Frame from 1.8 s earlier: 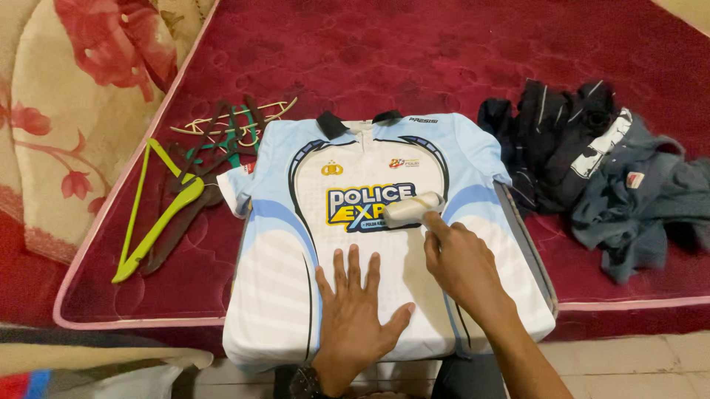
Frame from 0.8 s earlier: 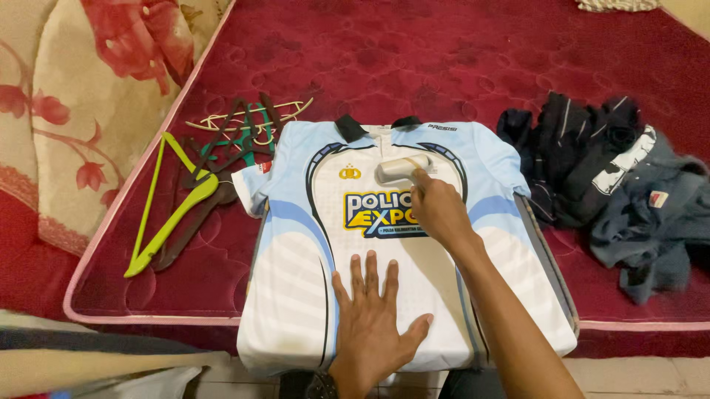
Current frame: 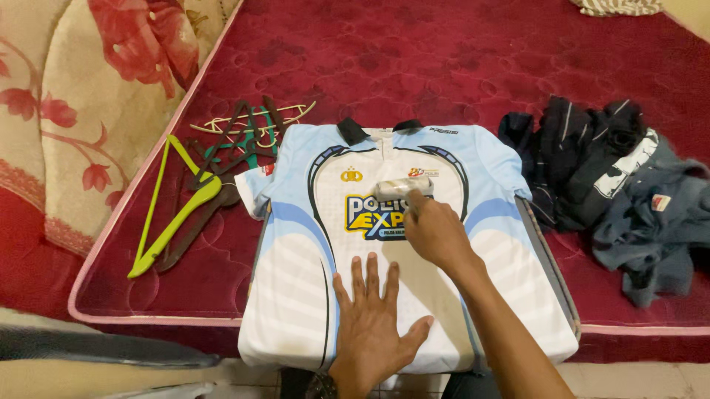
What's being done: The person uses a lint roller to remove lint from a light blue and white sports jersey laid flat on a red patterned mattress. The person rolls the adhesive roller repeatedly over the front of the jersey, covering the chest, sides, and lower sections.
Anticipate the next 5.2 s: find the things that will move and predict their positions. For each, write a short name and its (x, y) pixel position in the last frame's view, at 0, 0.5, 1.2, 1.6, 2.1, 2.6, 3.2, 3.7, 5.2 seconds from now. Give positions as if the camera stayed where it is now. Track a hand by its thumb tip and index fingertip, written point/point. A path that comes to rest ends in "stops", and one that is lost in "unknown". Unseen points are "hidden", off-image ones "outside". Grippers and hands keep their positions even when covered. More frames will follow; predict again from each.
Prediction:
white lint roller: (404, 191) (395, 171) (395, 189) (394, 184) (415, 229) (431, 260) (454, 302) (465, 323) (368, 182)
left hand: (428, 322)/(390, 264) (427, 320)/(388, 264) (427, 320)/(389, 264) (426, 320)/(387, 263) (427, 320)/(377, 260) (412, 313)/(379, 257) (406, 301)/(389, 262) (396, 305)/(371, 258) (377, 286)/(354, 268)
right hand: (408, 210)/(412, 204) (400, 195)/(401, 186) (403, 213)/(403, 201) (402, 215)/(403, 192) (431, 271)/(430, 242) (450, 309)/(450, 274) (488, 369)/(481, 315) (506, 385)/(496, 331) (382, 203)/(382, 187)

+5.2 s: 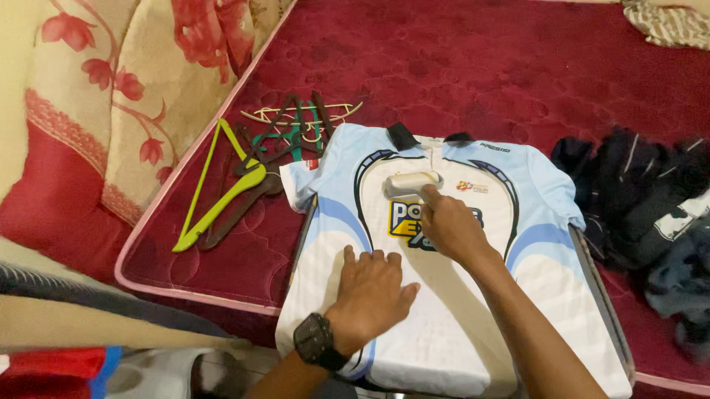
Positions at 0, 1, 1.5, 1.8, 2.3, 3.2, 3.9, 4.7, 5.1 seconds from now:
white lint roller: (413, 184) (396, 143) (389, 159) (382, 141) (386, 152) (378, 137) (368, 137) (370, 144) (360, 132)
left hand: (416, 288)/(392, 267) (382, 234)/(360, 203) (358, 184)/(351, 163) (355, 181)/(345, 162) (350, 159)/(346, 138) (350, 160)/(339, 134) (349, 162)/(336, 132) (349, 163)/(333, 135) (348, 163)/(332, 137)
right hand: (425, 206)/(426, 190) (402, 169)/(406, 151) (400, 180)/(402, 164) (389, 163)/(393, 151) (394, 173)/(397, 156) (385, 158)/(388, 140) (374, 154)/(377, 141) (374, 165)/(379, 149) (363, 148)/(367, 137)

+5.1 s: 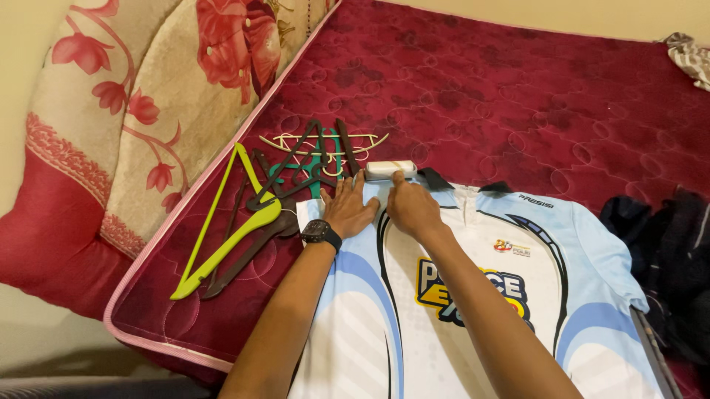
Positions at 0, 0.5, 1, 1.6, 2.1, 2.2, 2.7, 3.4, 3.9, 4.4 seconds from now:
white lint roller: (390, 171) (394, 184) (400, 192) (399, 195) (395, 211) (396, 200) (393, 191) (383, 204) (383, 220) (383, 226)
left hand: (374, 202)/(358, 171) (356, 193)/(357, 171) (350, 204)/(351, 173) (354, 240)/(357, 210) (354, 244)/(353, 214) (354, 245)/(353, 215) (371, 249)/(352, 211) (360, 277)/(348, 242) (362, 283)/(343, 236) (361, 295)/(349, 259)
right hand: (393, 189)/(397, 176) (397, 207)/(402, 191) (401, 217)/(407, 197) (397, 222)/(404, 206) (394, 236)/(402, 217) (393, 226)/(402, 212) (389, 216)/(398, 202) (379, 227)/(389, 218) (374, 254)/(387, 237) (377, 254)/(391, 230)

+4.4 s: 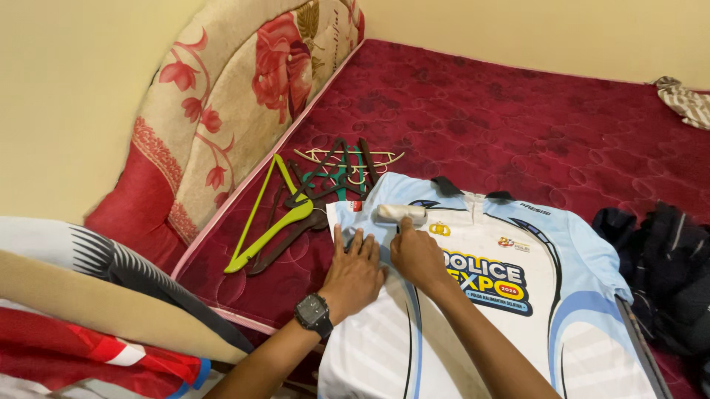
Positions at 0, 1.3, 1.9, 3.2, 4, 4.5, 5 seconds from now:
white lint roller: (402, 215) (401, 218) (411, 253) (408, 241) (408, 240) (409, 240) (400, 271)
left hand: (383, 271)/(373, 243) (396, 302)/(358, 241) (368, 299)/(356, 264) (380, 303)/(366, 260) (420, 309)/(402, 254) (408, 286)/(391, 254) (391, 322)/(384, 288)
right hand: (396, 238)/(408, 219) (404, 245)/(410, 229) (416, 291)/(422, 266) (407, 272)/(413, 252) (425, 288)/(409, 251) (411, 309)/(436, 252) (412, 320)/(441, 251)

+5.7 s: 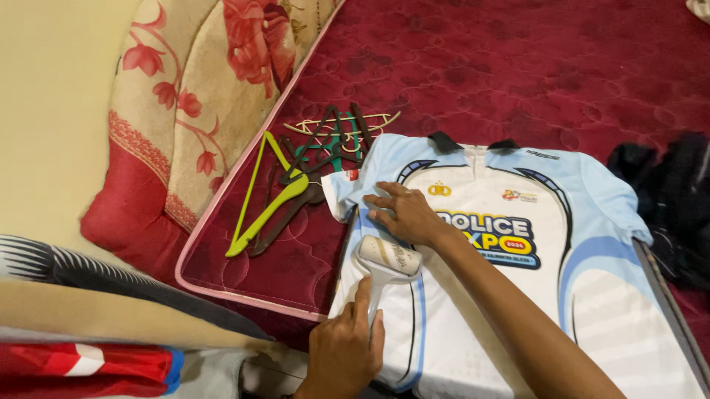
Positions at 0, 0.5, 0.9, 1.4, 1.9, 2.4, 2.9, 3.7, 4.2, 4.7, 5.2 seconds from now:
white lint roller: (387, 259) (390, 249) (387, 226) (389, 227) (378, 258) (383, 233) (390, 221) (378, 246) (374, 265) (385, 228) (374, 267)
left hand: (381, 317)/(364, 276) (377, 306)/(358, 269) (383, 273)/(368, 238) (381, 273)/(375, 238) (366, 311)/(364, 272) (375, 275)/(370, 243) (387, 257)/(381, 228) (375, 291)/(367, 259) (372, 310)/(363, 279) (385, 262)/(377, 236) (371, 316)/(362, 281)
right hand: (373, 217)/(367, 200) (385, 209)/(379, 186) (408, 194)/(400, 177) (423, 208)/(419, 187) (424, 208)/(420, 188) (431, 238)/(429, 216) (440, 252)/(440, 228) (438, 252)/(439, 226) (439, 252)/(439, 226) (435, 256)/(437, 226) (436, 258)/(437, 226)

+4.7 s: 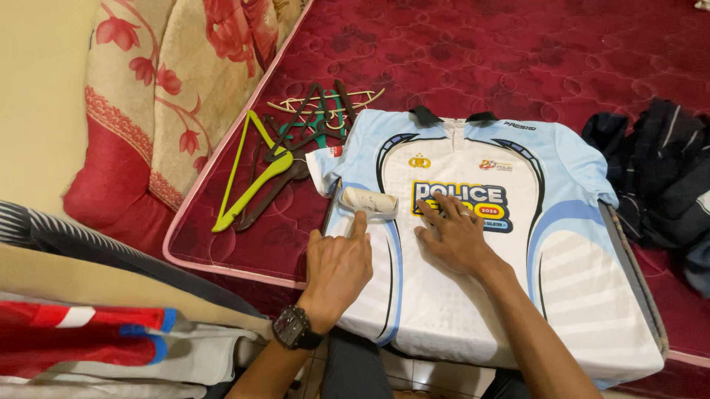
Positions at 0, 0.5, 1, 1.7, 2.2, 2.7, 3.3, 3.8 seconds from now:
white lint roller: (368, 204) (357, 240) (365, 217) (384, 204) (382, 196) stops
left hand: (368, 236)/(360, 212) (354, 286)/(345, 254) (365, 256)/(352, 227) (387, 274)/(376, 235) (350, 249)/(334, 220) (338, 175)/(336, 166) (340, 164)/(338, 168) (350, 217)/(343, 185)
right hand: (419, 233)/(422, 204) (420, 235)/(422, 205) (420, 231)/(423, 206) (385, 231)/(394, 237) (410, 217)/(413, 207) stops

